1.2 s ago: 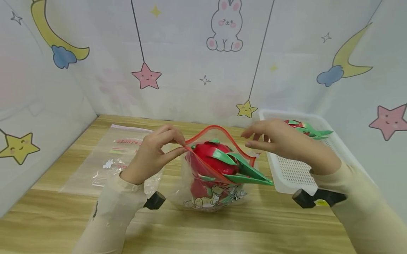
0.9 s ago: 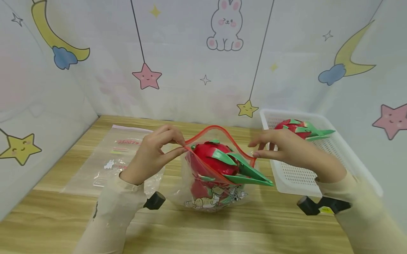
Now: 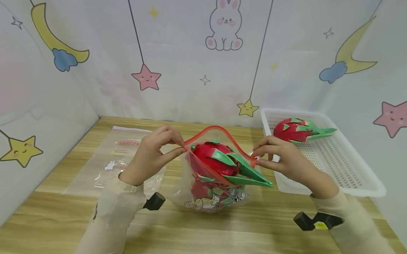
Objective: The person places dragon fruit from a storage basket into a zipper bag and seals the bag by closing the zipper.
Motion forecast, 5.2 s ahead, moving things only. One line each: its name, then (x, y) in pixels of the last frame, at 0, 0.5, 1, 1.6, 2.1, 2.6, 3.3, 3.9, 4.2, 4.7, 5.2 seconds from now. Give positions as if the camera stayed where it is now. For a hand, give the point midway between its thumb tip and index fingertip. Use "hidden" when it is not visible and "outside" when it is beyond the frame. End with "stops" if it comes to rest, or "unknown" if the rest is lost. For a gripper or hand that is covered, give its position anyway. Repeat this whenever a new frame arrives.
clear Toy Story bag with red zipper: (212, 176) (214, 175) (220, 172) (219, 168) (219, 168) (219, 169) (218, 169) (210, 172) stops
toy dragon fruit: (217, 160) (217, 160) (208, 163) (204, 160) (202, 163) (204, 163) (204, 163) (200, 166) (201, 163) (202, 164) (202, 167)
left hand: (182, 150) (181, 147) (171, 139) (170, 136) (175, 137) (178, 133) (180, 137) (181, 139) (179, 139) (179, 139) (175, 138)
right hand: (250, 162) (257, 158) (275, 145) (271, 140) (270, 143) (272, 145) (256, 127) (210, 135) (212, 136) (229, 143) (235, 150)

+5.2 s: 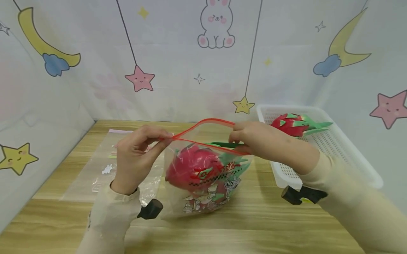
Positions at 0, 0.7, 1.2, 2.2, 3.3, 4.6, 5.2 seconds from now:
clear Toy Story bag with red zipper: (205, 174) (206, 174) (206, 174) (208, 173) (210, 167) (220, 188) (220, 188)
toy dragon fruit: (198, 167) (198, 168) (198, 168) (196, 167) (194, 161) (190, 151) (190, 147)
left hand: (168, 140) (173, 141) (173, 142) (169, 141) (156, 126) (254, 152) (247, 152)
right hand: (230, 149) (231, 153) (240, 134) (262, 135) (266, 141) (258, 156) (258, 160)

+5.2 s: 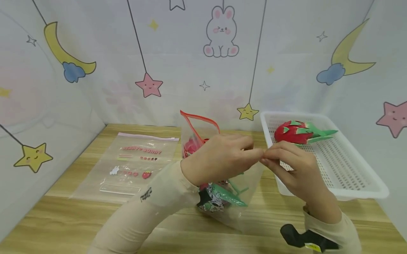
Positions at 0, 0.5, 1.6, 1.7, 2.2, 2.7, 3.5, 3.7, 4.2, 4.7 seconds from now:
clear Toy Story bag with red zipper: (219, 188) (218, 186) (215, 184) (215, 184) (210, 179) stops
toy dragon fruit: (192, 147) (193, 144) (180, 148) (182, 152) (195, 176) (194, 173) (194, 171) stops
left hand: (247, 154) (236, 159) (231, 159) (227, 157) (212, 153) (205, 152) (195, 150) (192, 151) (186, 151) (175, 149)

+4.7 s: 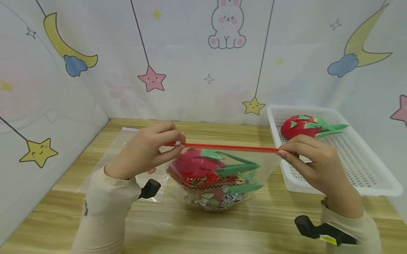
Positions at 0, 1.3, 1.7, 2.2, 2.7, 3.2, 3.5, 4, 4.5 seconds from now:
clear Toy Story bag with red zipper: (217, 178) (218, 177) (220, 175) (224, 166) (222, 158) (224, 147) (227, 142) (227, 139) (224, 140)
toy dragon fruit: (201, 167) (203, 167) (205, 164) (207, 156) (207, 150) (211, 140) (213, 135) stops
left hand: (180, 147) (159, 143) (161, 138) (167, 125) (173, 115) (181, 107) (185, 104) (190, 103) (190, 111)
right hand: (273, 156) (276, 153) (276, 149) (273, 137) (271, 128) (267, 114) (264, 108) (260, 106) (253, 113)

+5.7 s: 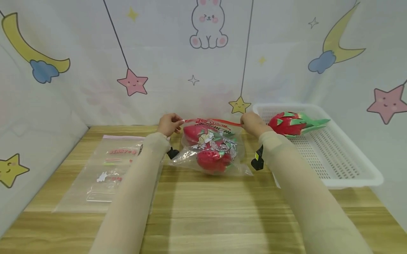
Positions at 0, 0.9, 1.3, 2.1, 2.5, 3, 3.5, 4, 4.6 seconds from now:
clear Berry Bunny bag with pink zipper: (111, 170) (111, 170) (111, 170) (111, 170) (111, 170) (111, 170) (111, 170) (112, 161) (111, 163)
left hand: (180, 122) (175, 118) (168, 116) (151, 126) (135, 129) (117, 132) (110, 133) (105, 136) (105, 138)
right hand: (237, 126) (235, 122) (231, 121) (219, 124) (197, 137) (176, 134) (163, 132) (164, 136) (170, 136)

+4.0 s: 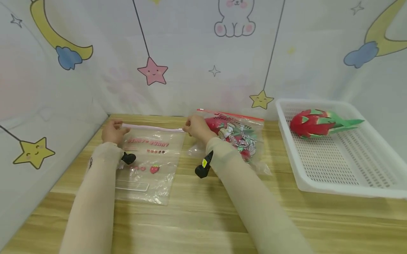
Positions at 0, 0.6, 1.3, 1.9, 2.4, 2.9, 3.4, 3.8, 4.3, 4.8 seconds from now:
clear Berry Bunny bag with pink zipper: (141, 161) (138, 161) (135, 159) (133, 162) (129, 165) (122, 166) (104, 198) hidden hidden hidden
left hand: (124, 125) (124, 127) (116, 127) (113, 127) (111, 127) (103, 120) (92, 113) (80, 107) (77, 100) (71, 94)
right hand: (182, 128) (187, 128) (187, 129) (183, 130) (180, 129) (177, 124) (174, 120) (173, 114) (186, 103) (202, 92)

